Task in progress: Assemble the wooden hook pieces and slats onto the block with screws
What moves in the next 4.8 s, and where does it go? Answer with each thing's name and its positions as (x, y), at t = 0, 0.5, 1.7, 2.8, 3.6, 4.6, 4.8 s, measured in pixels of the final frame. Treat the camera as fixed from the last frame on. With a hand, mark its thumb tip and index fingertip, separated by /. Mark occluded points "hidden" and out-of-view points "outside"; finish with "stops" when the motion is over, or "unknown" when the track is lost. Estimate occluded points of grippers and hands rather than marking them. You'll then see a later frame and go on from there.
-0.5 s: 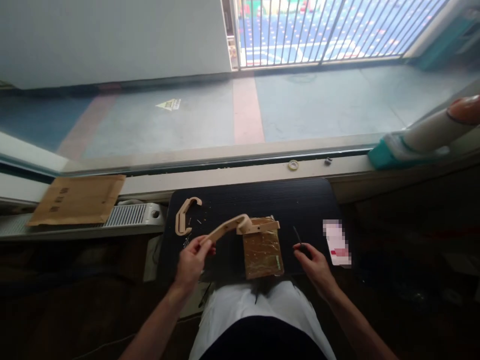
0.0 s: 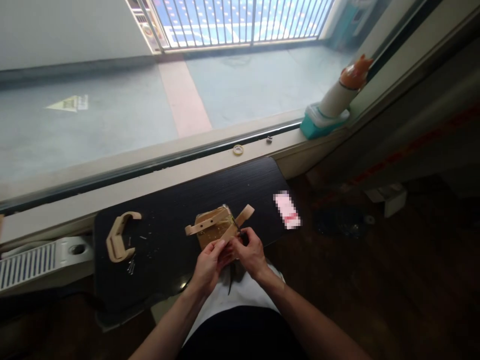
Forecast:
wooden hook piece with two holes: (233, 229) (221, 231) (212, 244) (211, 238) stops
black-handled screwdriver: (239, 231) (236, 238) (235, 226) (235, 222) (234, 223) (231, 223) (230, 223)
left hand: (227, 241)/(226, 243) (218, 260)/(209, 245) (194, 261)/(198, 249) (193, 252)/(197, 243) stops
right hand: (231, 239)/(235, 236) (235, 246)/(237, 251) (232, 232)/(238, 238) (232, 228)/(237, 234) (232, 227)/(237, 233) stops

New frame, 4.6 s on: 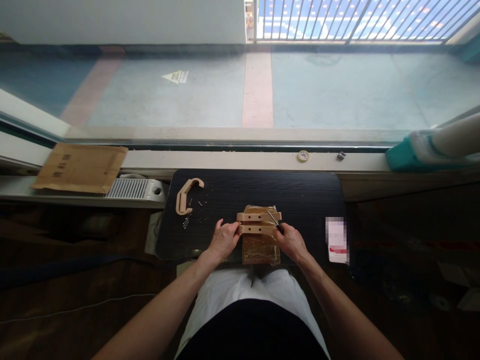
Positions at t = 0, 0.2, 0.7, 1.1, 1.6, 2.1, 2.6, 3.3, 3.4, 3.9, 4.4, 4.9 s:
small metal screw: hidden hidden hidden hidden hidden hidden hidden hidden hidden (225, 203) (241, 227) (236, 227)
left hand: (238, 232)/(242, 228) (238, 231)/(242, 228) (238, 231)/(242, 228) (238, 232)/(241, 227) (239, 232)/(239, 229) (239, 232)/(240, 232) (210, 231)/(210, 229) (199, 206)/(202, 209) (200, 205)/(202, 209) (222, 209)/(225, 203) (240, 231)/(243, 229) (235, 231)/(238, 227)

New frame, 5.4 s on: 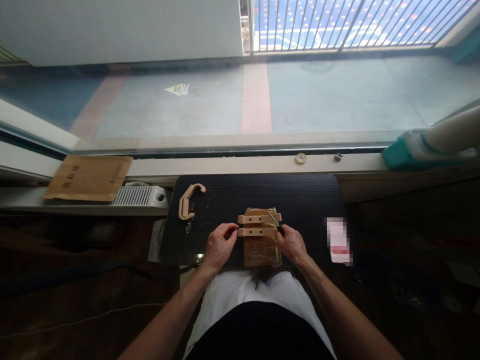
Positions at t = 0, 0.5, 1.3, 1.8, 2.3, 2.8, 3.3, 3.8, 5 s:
wooden hook piece with two holes: (258, 232) (258, 231) (268, 230) stops
black-handled screwdriver: (277, 226) (278, 225) (278, 226) (278, 226) (278, 225) (278, 226) (278, 236) (273, 235) (267, 227)
left hand: (236, 231)/(239, 229) (238, 230)/(241, 226) (261, 231)/(263, 233) stops
right hand: (277, 230)/(277, 235) (277, 230)/(277, 234) (277, 229)/(278, 234) (278, 230)/(279, 233) (277, 229)/(278, 233) (276, 228)/(278, 234) (281, 239)/(278, 237) (275, 237)/(274, 238) (268, 233)/(267, 236)

